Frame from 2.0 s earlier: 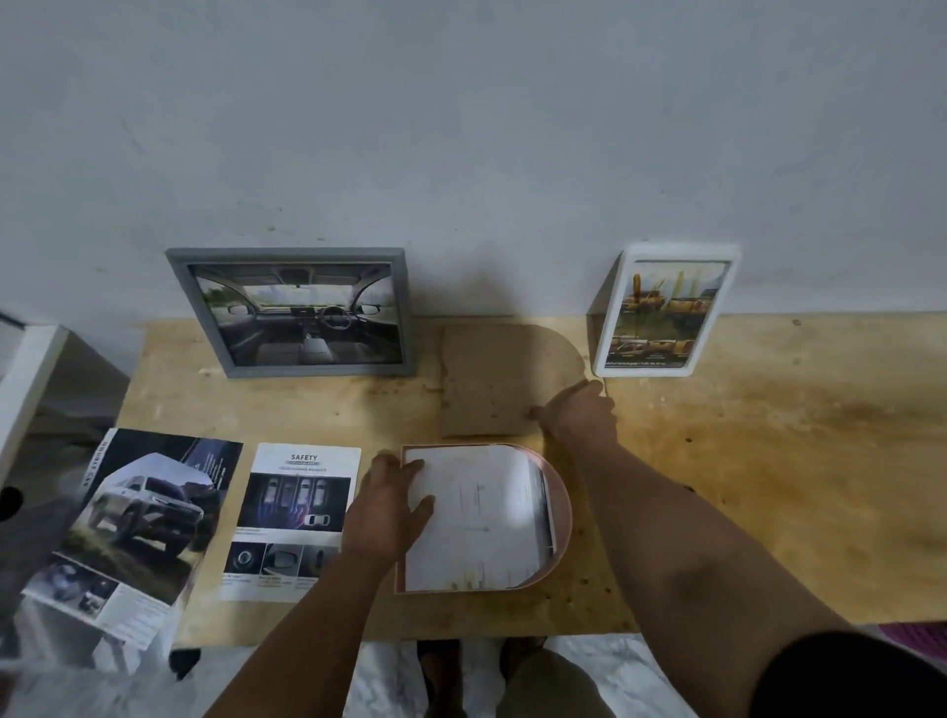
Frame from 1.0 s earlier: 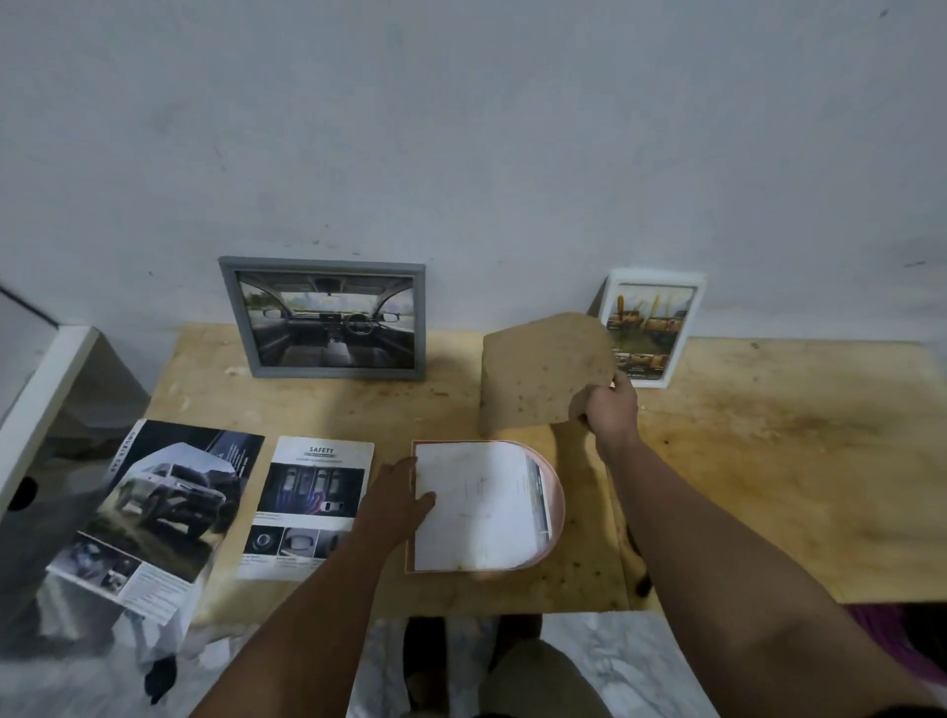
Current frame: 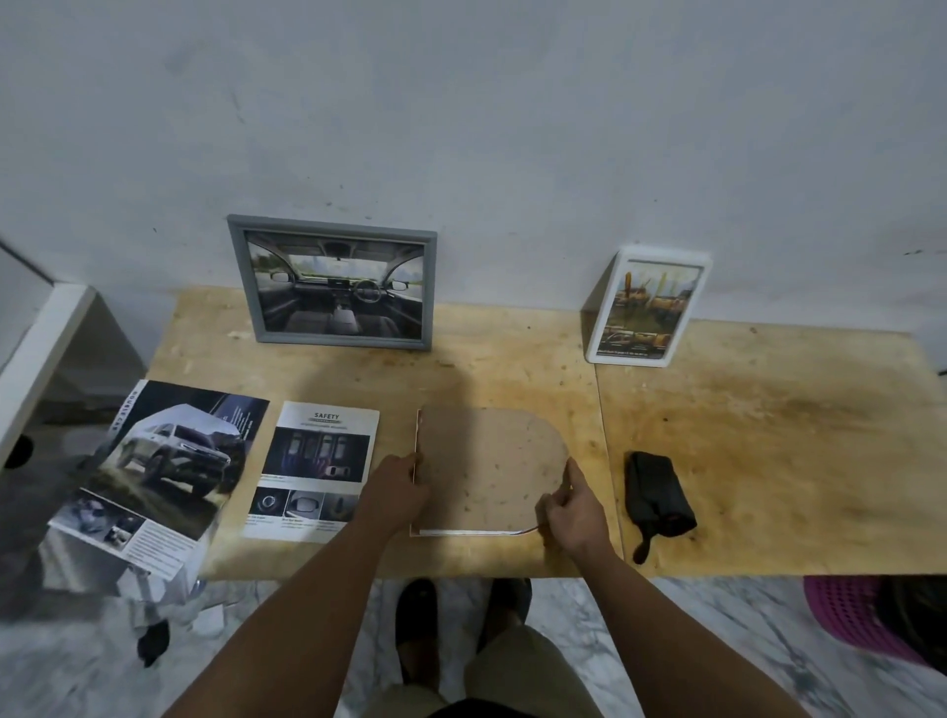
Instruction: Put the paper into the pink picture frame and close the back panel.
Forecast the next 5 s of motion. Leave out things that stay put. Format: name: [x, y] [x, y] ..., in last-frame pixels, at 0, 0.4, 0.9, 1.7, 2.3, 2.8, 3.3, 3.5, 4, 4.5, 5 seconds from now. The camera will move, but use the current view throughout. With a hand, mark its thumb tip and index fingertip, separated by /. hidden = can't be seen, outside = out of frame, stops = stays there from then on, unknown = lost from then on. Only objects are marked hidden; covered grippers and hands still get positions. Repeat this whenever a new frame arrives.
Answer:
brown arched back panel: [487, 469] [483, 475] [479, 475] [483, 474] [482, 475] [482, 475] [481, 477] [487, 480] [518, 437] hidden hidden
pink arched picture frame: [485, 477] [483, 478] [478, 478] [482, 478] [481, 477] [482, 476] [481, 479] [487, 481] [516, 450] [503, 442] [507, 470]
left hand: [428, 479]/[424, 469] [425, 477]/[420, 475] [441, 481]/[438, 451] [464, 513]/[458, 435] [434, 512]/[432, 466] [427, 519]/[423, 459] [438, 549]/[438, 481] [429, 534]/[439, 486] [455, 462]/[461, 443] [426, 425]/[442, 432] [437, 456]/[454, 471]
right hand: [547, 498]/[564, 455] [543, 503]/[558, 482] [514, 488]/[533, 462] [500, 485]/[508, 436] [522, 520]/[530, 475] [521, 519]/[528, 472] [544, 486]/[557, 472] [561, 495]/[566, 478] [603, 433]/[593, 450] [589, 420]/[570, 428] [581, 429]/[548, 435]

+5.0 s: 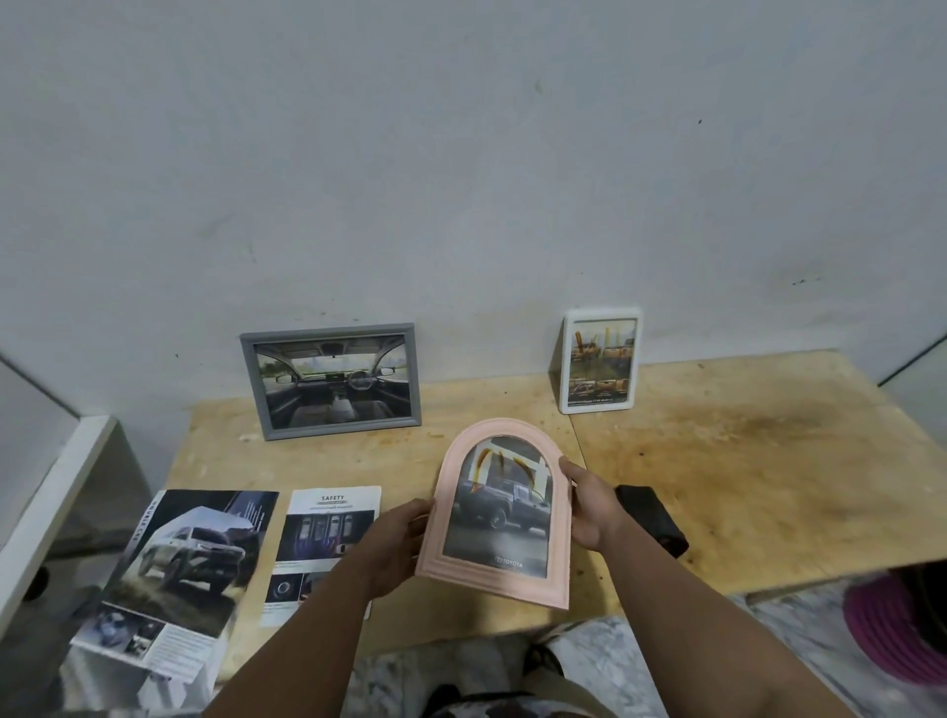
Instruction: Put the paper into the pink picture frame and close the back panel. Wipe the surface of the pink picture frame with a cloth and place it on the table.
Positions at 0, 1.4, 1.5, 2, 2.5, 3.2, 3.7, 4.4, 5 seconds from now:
pink arched picture frame: [500, 511] [523, 515] [520, 511] [501, 508] stops
black cloth: [653, 520] [653, 520] [653, 520] [653, 520] [653, 520] [640, 507] [572, 489] [524, 506] [504, 475]
right hand: [557, 463]/[532, 475] [566, 498]/[560, 501] [565, 500]/[558, 500] [554, 490]/[543, 498] [587, 470]/[583, 465] [659, 503]/[657, 493] [580, 458]/[555, 472] [532, 512]/[517, 506] [525, 481]/[506, 467]

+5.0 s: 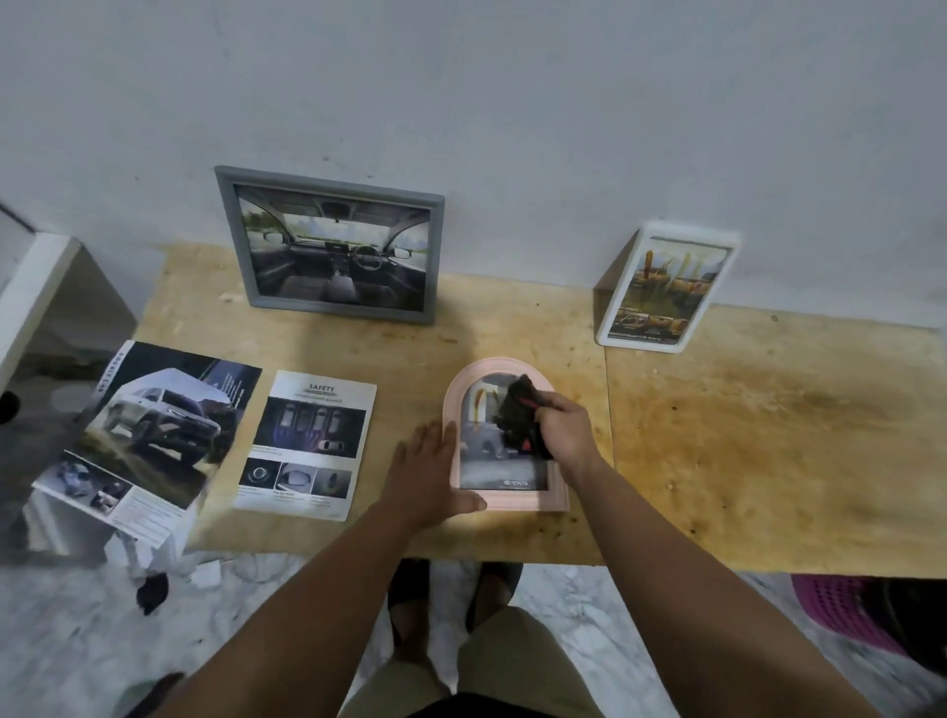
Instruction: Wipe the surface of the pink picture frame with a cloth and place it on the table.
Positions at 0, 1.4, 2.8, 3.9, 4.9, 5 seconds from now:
black cloth: [519, 415] [489, 388] [469, 455] [483, 461] [537, 423] [537, 431]
right hand: [541, 424]/[523, 404] [498, 404]/[492, 386] [479, 473]/[464, 463] [498, 475]/[472, 451] [545, 424]/[527, 419] [546, 401]/[521, 419]

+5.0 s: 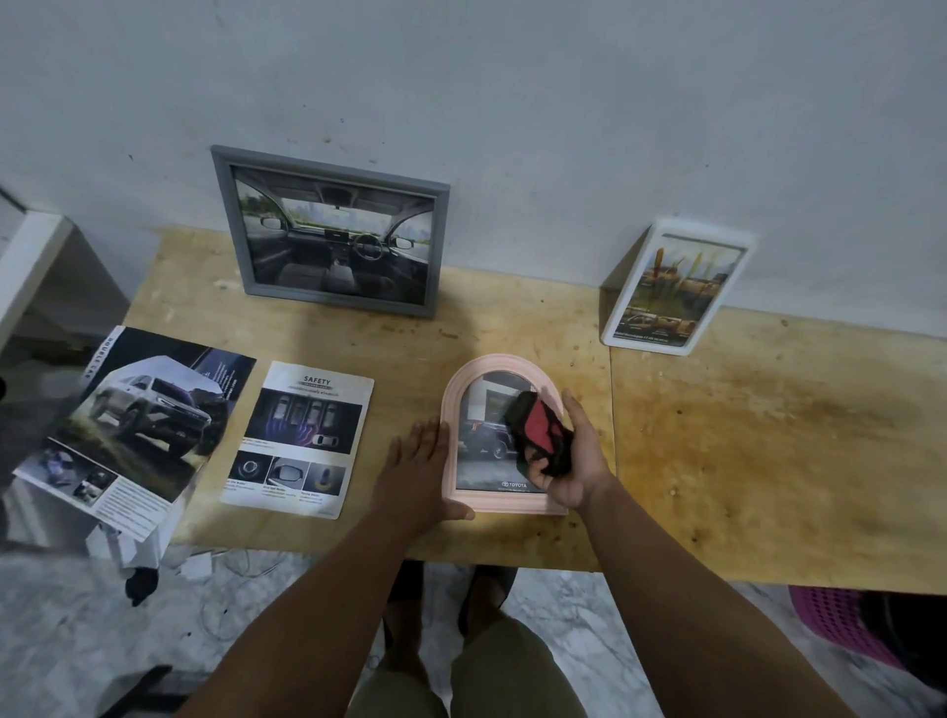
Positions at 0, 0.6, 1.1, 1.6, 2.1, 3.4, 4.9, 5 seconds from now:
black cloth: [539, 432] [521, 434] [514, 445] [503, 425] [486, 467] [515, 396] [523, 470] [515, 434]
right hand: [549, 400]/[522, 419] [536, 417]/[500, 425] [522, 445]/[503, 440] [504, 445]/[507, 399] [505, 476]/[479, 457] [532, 434]/[512, 403] [540, 471]/[520, 467] [536, 439]/[515, 427]

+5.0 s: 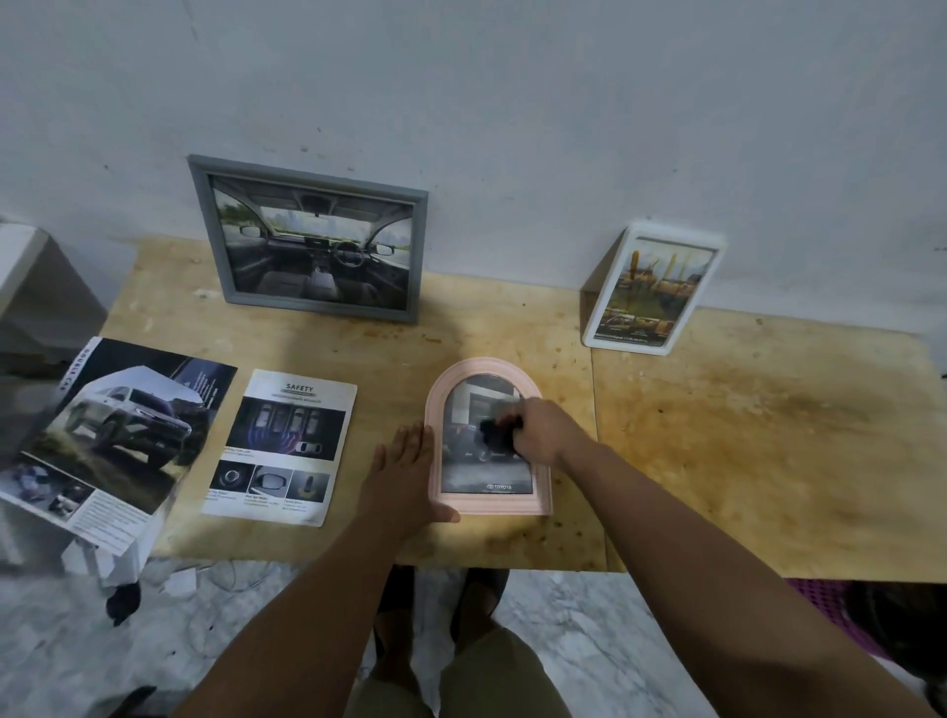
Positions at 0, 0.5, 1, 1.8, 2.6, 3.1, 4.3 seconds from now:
black cloth: [499, 435] [511, 433] [472, 473] [451, 440] [455, 452] [608, 447] [645, 479]
left hand: [461, 512]/[425, 423] [461, 513]/[425, 423] [464, 511]/[425, 423] [458, 508]/[425, 422] [457, 507]/[424, 422] [464, 508]/[424, 420] [464, 472]/[437, 433]
right hand: [519, 439]/[499, 428] [518, 452]/[514, 432] [462, 495]/[465, 485] [456, 449]/[452, 453] [468, 477]/[452, 472] [613, 453]/[603, 429] [632, 448]/[645, 431]

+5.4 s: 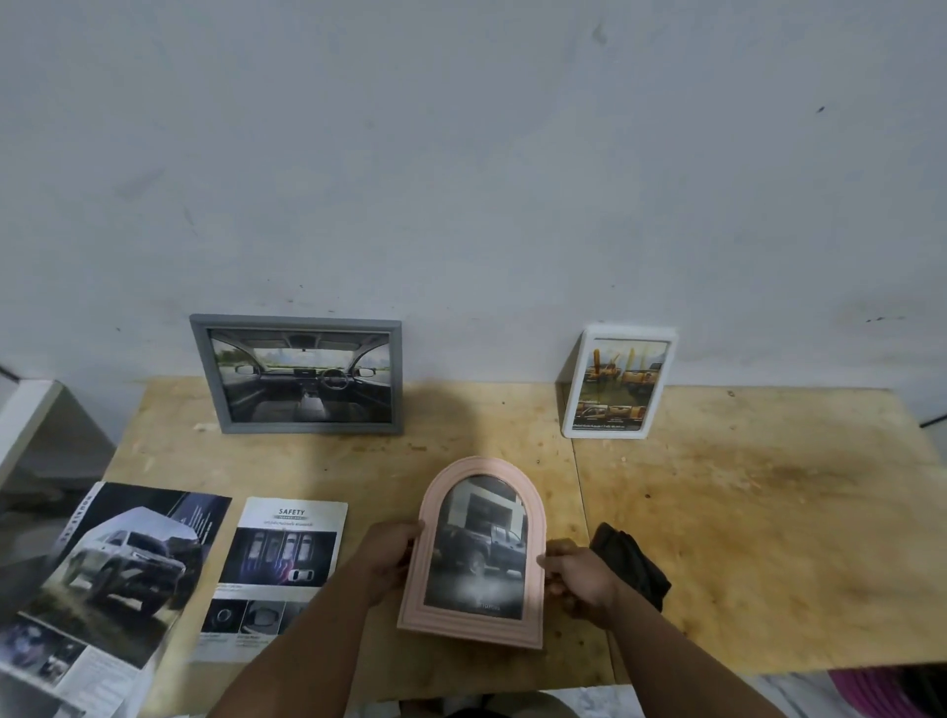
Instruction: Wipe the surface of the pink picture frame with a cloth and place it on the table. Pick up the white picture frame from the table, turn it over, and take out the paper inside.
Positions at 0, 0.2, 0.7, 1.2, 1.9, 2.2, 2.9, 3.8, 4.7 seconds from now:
pink arched picture frame: [478, 552] [480, 506] [470, 433] [480, 407] [482, 380] stops
white picture frame: [620, 382] [620, 382] [620, 382] [620, 382] [620, 382] [620, 382] [620, 382] [624, 381] [586, 455]
left hand: [421, 533]/[432, 544] [422, 487]/[430, 480] [417, 405]/[424, 412] [426, 387]/[427, 384] [454, 382]/[416, 361] [451, 380]/[428, 361] [449, 371]/[454, 360] [590, 401]/[568, 386] [574, 485]/[570, 461]
right hand: [540, 562]/[537, 562] [540, 510]/[531, 508] [532, 430]/[525, 429] [541, 398]/[529, 395] [528, 389]/[532, 368] [525, 390]/[532, 366] [530, 400]/[542, 371] [680, 394]/[681, 386] [631, 416]/[612, 431]

